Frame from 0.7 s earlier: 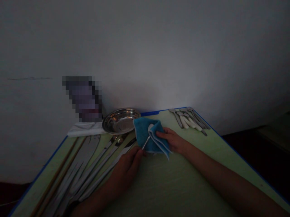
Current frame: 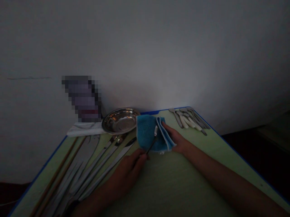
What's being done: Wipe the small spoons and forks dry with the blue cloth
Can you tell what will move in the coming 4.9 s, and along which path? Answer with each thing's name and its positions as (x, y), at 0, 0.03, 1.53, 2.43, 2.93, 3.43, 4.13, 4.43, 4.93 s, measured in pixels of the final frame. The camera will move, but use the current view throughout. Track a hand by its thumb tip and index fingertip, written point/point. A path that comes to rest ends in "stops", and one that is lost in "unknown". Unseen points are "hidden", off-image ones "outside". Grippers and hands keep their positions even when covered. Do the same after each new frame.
small metal spoon: (153, 142) (153, 140) (149, 137) (149, 136) (152, 138) (150, 137) (148, 138) (149, 138) (150, 136)
blue cloth: (155, 134) (155, 133) (155, 132) (159, 134) (159, 133) (164, 131) (155, 133) (155, 132) (158, 129)
left hand: (145, 155)/(148, 162) (144, 155)/(148, 162) (142, 152)/(147, 149) (142, 151)/(147, 150) (143, 152)/(148, 150) (141, 151)/(146, 148) stops
right hand: (161, 123)/(153, 128) (161, 122)/(153, 128) (165, 123)/(153, 123) (161, 121)/(149, 122) (164, 119)/(151, 121) (158, 124)/(154, 117) (160, 125)/(152, 126) (160, 125)/(153, 123) (162, 122)/(155, 122)

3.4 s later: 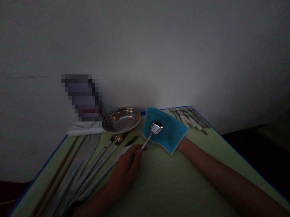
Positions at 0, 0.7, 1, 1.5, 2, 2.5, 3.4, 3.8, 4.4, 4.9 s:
blue cloth: (164, 130) (155, 132) (155, 131) (158, 128) (159, 132) (159, 133) (160, 133) (160, 133) (162, 133) (155, 134)
right hand: (158, 123)/(154, 116) (160, 124)/(152, 125) (160, 124)/(153, 122) (162, 121)/(155, 121) (162, 121)/(150, 122) (165, 118)/(151, 122) (164, 122)/(153, 123) (164, 122)/(154, 122) (166, 120)/(158, 120) (158, 127)/(153, 127)

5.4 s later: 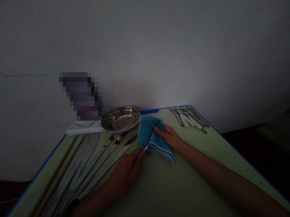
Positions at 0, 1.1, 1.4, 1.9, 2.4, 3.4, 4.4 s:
small metal spoon: (150, 140) (149, 141) (148, 140) (149, 141) (150, 137) (149, 134) (149, 141)

